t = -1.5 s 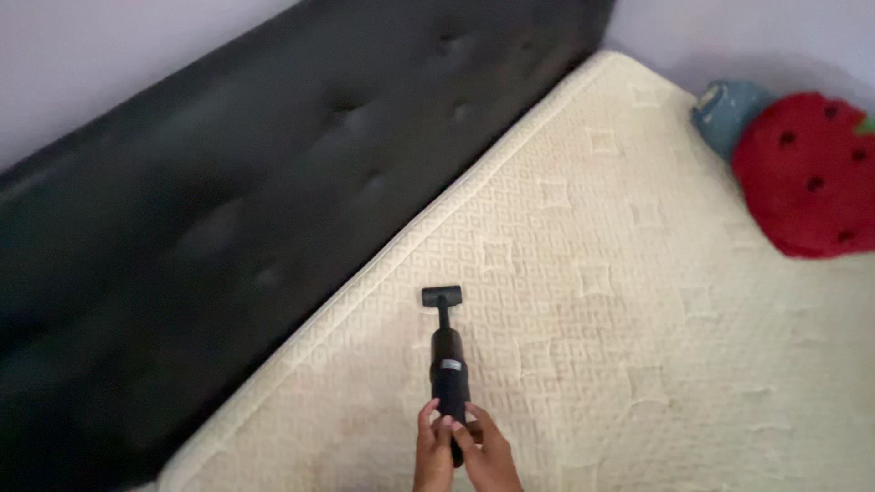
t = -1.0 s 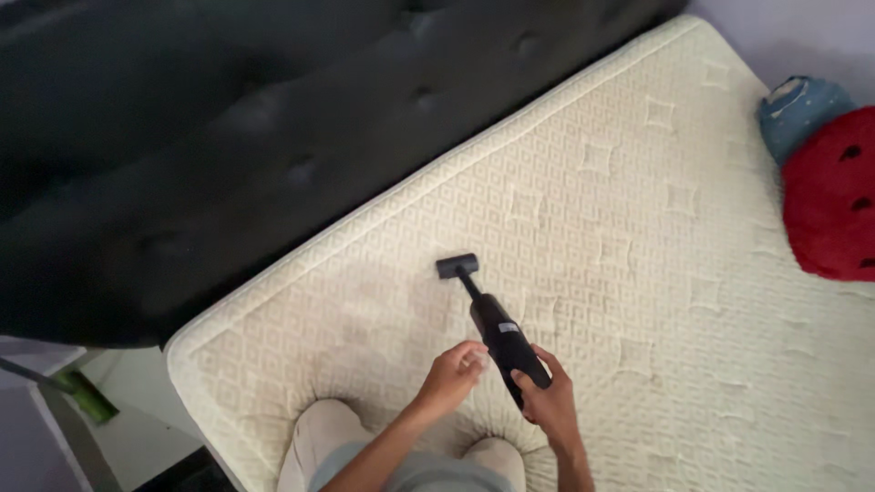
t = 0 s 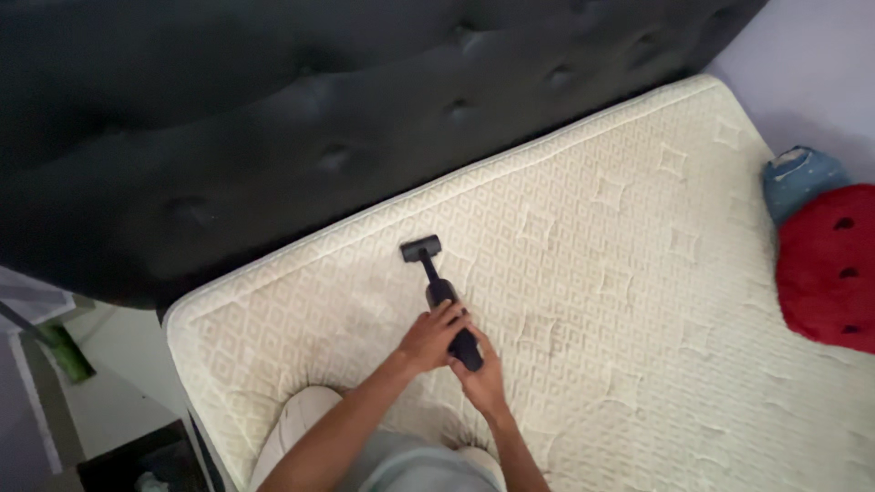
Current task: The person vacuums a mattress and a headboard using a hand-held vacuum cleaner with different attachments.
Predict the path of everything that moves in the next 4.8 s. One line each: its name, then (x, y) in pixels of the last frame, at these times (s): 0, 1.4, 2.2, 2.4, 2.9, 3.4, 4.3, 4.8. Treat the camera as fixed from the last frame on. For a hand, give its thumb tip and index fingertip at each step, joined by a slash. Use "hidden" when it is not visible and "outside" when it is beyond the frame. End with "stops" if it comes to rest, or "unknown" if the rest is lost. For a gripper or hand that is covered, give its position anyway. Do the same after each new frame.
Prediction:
black handheld vacuum cleaner: (446, 306) (454, 325) (409, 326) (393, 312) (423, 355) (427, 370) (395, 324) (433, 369)
left hand: (456, 362)/(471, 321) (482, 374)/(477, 322) (428, 387)/(436, 334) (416, 370)/(421, 318) (452, 414)/(453, 365) (452, 433)/(460, 385) (420, 389)/(429, 347) (460, 433)/(471, 402)
right hand: (452, 359)/(466, 323) (482, 352)/(489, 344) (432, 367)/(434, 350) (410, 357)/(431, 334) (449, 398)/(463, 381) (453, 420)/(460, 412) (416, 370)/(427, 360) (461, 415)/(465, 412)

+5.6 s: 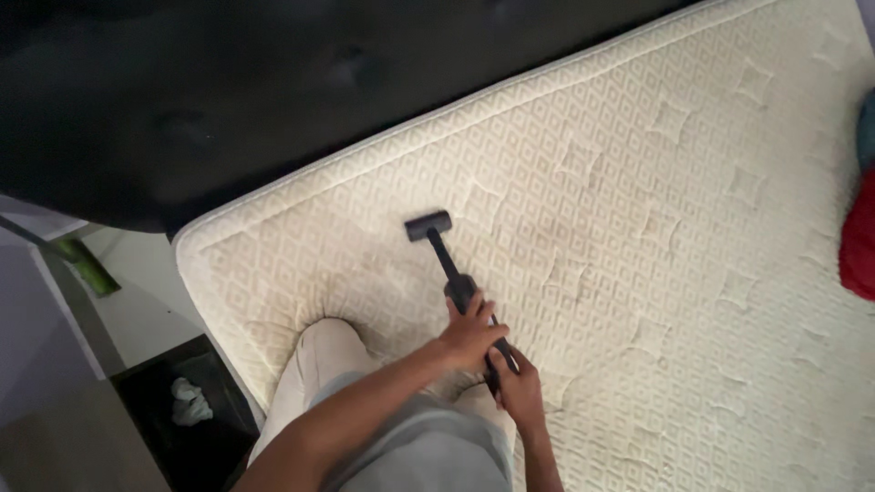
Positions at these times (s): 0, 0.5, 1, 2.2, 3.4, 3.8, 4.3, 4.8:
black handheld vacuum cleaner: (468, 301) (487, 325) (471, 261) (483, 297) (374, 254) (393, 293) (421, 321) (424, 309)
left hand: (489, 365)/(505, 333) (502, 401)/(521, 365) (479, 331)/(498, 294) (490, 358)/(511, 326) (408, 313)/(411, 268) (425, 363)/(431, 310) (443, 395)/(461, 347) (444, 380)/(464, 330)
right hand: (494, 348)/(494, 348) (513, 377)/(517, 372) (489, 312)/(494, 313) (503, 349)/(496, 349) (398, 292)/(405, 299) (420, 344)/(430, 337) (452, 373)/(463, 366) (453, 358)/(469, 350)

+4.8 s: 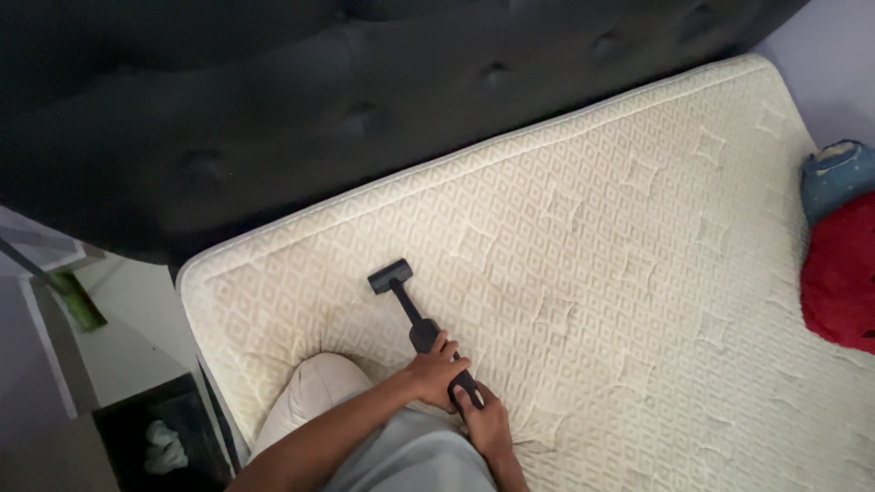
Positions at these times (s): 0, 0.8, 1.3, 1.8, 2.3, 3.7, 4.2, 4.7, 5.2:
black handheld vacuum cleaner: (429, 342) (378, 305) (337, 174) (391, 191) (319, 62) outside outside outside outside
left hand: (449, 411)/(467, 363) (419, 361)/(419, 311) (381, 234)/(384, 189) (419, 226)/(390, 169) (355, 125)/(330, 68) outside outside outside outside
right hand: (460, 385)/(473, 380) (408, 358)/(428, 321) (372, 244)/(390, 207) (406, 231)/(415, 207) (339, 155)/(368, 105) (325, 0)/outside outside (321, 2)/outside (312, 37)/outside

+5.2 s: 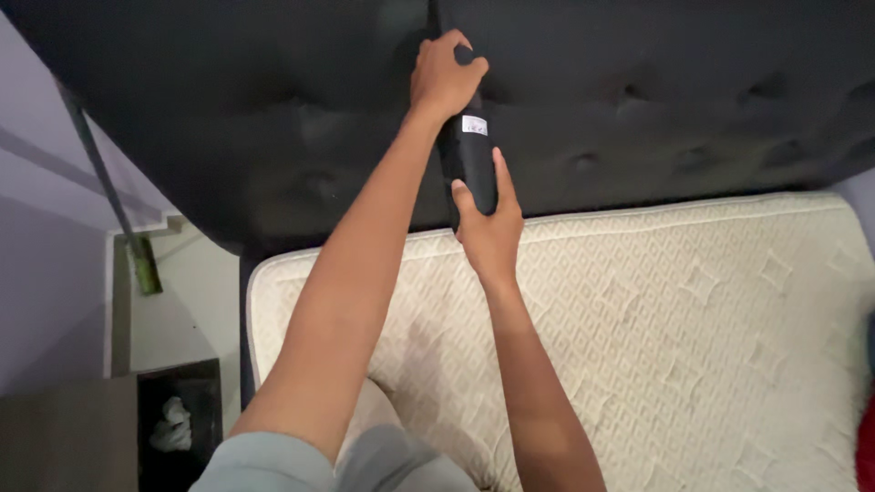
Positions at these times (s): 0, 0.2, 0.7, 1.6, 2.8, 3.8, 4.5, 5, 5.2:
black handheld vacuum cleaner: (465, 128) (466, 131) (458, 144) (390, 277) (398, 340) outside outside outside outside
left hand: (480, 66)/(466, 50) (479, 67)/(467, 54) (475, 83)/(463, 68) (386, 232)/(375, 223) (402, 314)/(385, 303) outside outside/(488, 470) outside outside
right hand: (458, 184)/(495, 146) (455, 190)/(494, 150) (450, 204)/(492, 164) (406, 356)/(443, 304) (446, 421)/(471, 367) outside outside outside outside

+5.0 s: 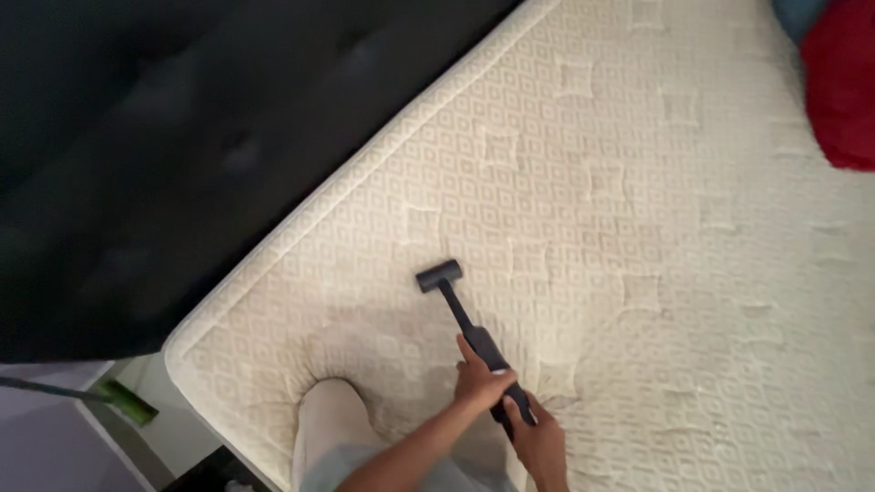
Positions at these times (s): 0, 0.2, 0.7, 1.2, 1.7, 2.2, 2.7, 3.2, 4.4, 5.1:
black handheld vacuum cleaner: (483, 350) (479, 328) (387, 309) (253, 318) (218, 281) (221, 271) (209, 295) (174, 327) (268, 229) (321, 263)
left hand: (513, 371)/(455, 333) (509, 349)/(450, 316) (419, 317)/(372, 305) (280, 315)/(243, 308) (235, 260)/(221, 247) (239, 246)/(241, 243) (226, 271)/(225, 266) (189, 302)/(187, 298) (274, 210)/(272, 209) (316, 246)/(317, 259)
right hand: (506, 399)/(519, 395) (499, 374)/(516, 368) (410, 346)/(426, 332) (253, 381)/(267, 337) (199, 318)/(220, 288) (167, 301)/(172, 274) (171, 341)/(171, 321) (136, 344)/(138, 326) (220, 232)/(235, 215) (321, 288)/(331, 265)

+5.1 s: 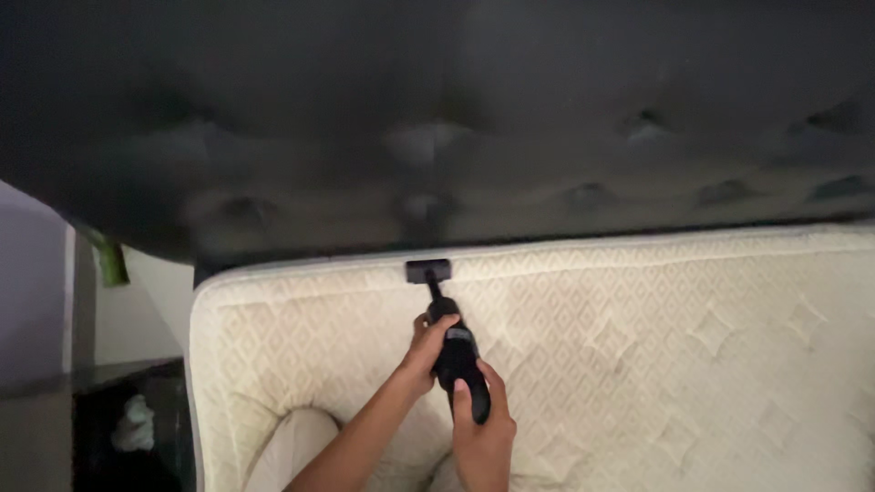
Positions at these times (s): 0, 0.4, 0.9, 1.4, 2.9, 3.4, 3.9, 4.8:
black handheld vacuum cleaner: (453, 339) (454, 287) (452, 312) (469, 335) (507, 310) (494, 330) (516, 331) (382, 184)
left hand: (450, 313)/(429, 312) (453, 261)/(448, 260) (454, 295)/(448, 287) (471, 318)/(460, 305) (511, 296)/(500, 276) (494, 318)/(481, 298) (504, 330)/(504, 342) (383, 149)/(372, 143)
right hand: (463, 383)/(478, 363) (462, 313)/(478, 299) (455, 364)/(474, 341) (477, 394)/(496, 374) (492, 356)/(520, 344) (473, 386)/(508, 362) (517, 391)/(539, 356) (406, 306)/(441, 235)

